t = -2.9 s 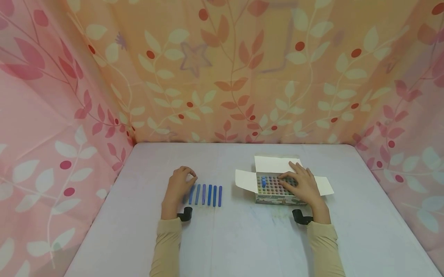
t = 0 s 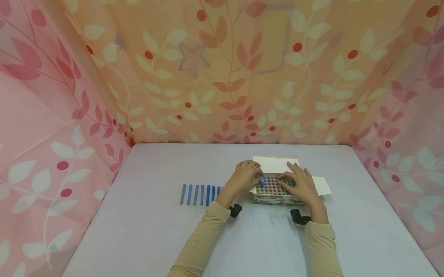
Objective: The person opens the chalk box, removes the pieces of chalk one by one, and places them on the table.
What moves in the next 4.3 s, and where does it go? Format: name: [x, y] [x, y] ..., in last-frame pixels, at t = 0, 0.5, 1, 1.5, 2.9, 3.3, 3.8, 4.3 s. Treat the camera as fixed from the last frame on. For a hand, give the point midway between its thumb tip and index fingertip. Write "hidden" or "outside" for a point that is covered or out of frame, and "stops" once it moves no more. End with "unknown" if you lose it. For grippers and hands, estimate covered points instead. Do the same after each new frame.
pale blue chalk stick: [262, 178] [262, 177] [263, 175] [262, 172] [236, 172] [223, 173] [207, 175] [194, 180]
left hand: [261, 178] [262, 178] [263, 173] [260, 169] [234, 170] [220, 169] [204, 170] [191, 174]

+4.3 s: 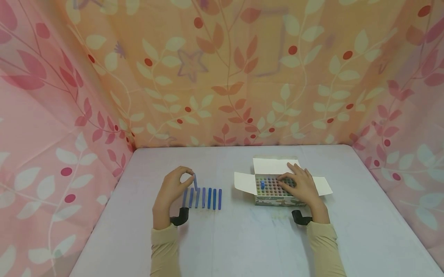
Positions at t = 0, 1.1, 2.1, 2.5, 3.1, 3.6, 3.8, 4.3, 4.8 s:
pale blue chalk stick: [195, 182] [178, 197] stops
left hand: [192, 177] [175, 188] [178, 189] [178, 190] [179, 185] [197, 180] [209, 179] [233, 179] [243, 177]

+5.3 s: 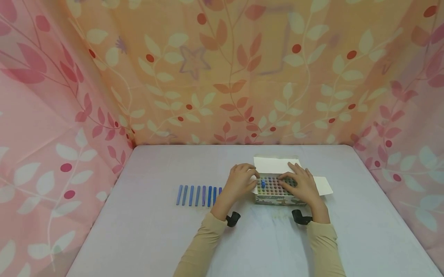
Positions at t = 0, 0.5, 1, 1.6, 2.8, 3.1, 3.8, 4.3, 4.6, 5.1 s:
medium blue chalk stick: [263, 182] [263, 182] [264, 181] [264, 179] [249, 175] [242, 174] [222, 174] [211, 175] [202, 176] [189, 177]
left hand: [258, 181] [262, 181] [263, 181] [264, 177] [248, 172] [240, 171] [220, 171] [207, 172] [199, 172] [186, 173]

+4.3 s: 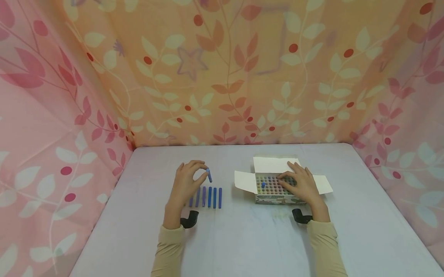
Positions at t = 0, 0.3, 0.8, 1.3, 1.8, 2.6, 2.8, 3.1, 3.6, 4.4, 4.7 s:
medium blue chalk stick: [210, 175] [202, 176] [189, 178] [178, 184] [168, 196] [171, 196] stops
left hand: [206, 172] [199, 172] [185, 174] [173, 179] [163, 189] [170, 188] [170, 188] [171, 188] [171, 188] [178, 182] [193, 178]

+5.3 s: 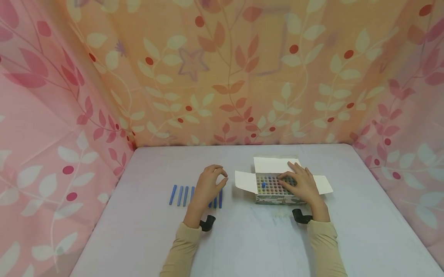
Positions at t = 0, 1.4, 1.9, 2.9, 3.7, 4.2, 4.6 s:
bright blue chalk stick: [264, 185] [263, 184] [264, 184] [265, 179] [251, 173] [236, 172] [222, 171]
left hand: [226, 179] [263, 185] [264, 185] [264, 178] [250, 170] [233, 168] [219, 167]

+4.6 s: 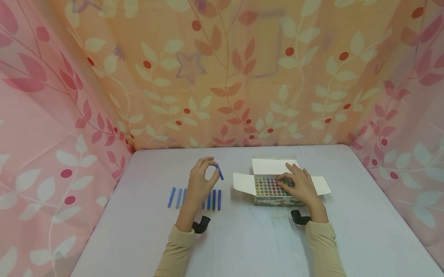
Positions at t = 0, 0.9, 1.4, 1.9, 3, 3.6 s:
bright blue chalk stick: [220, 172] [192, 174] [178, 179] [169, 191] [165, 197] [166, 198]
left hand: [217, 169] [189, 169] [175, 174] [164, 183] [164, 187] [165, 189]

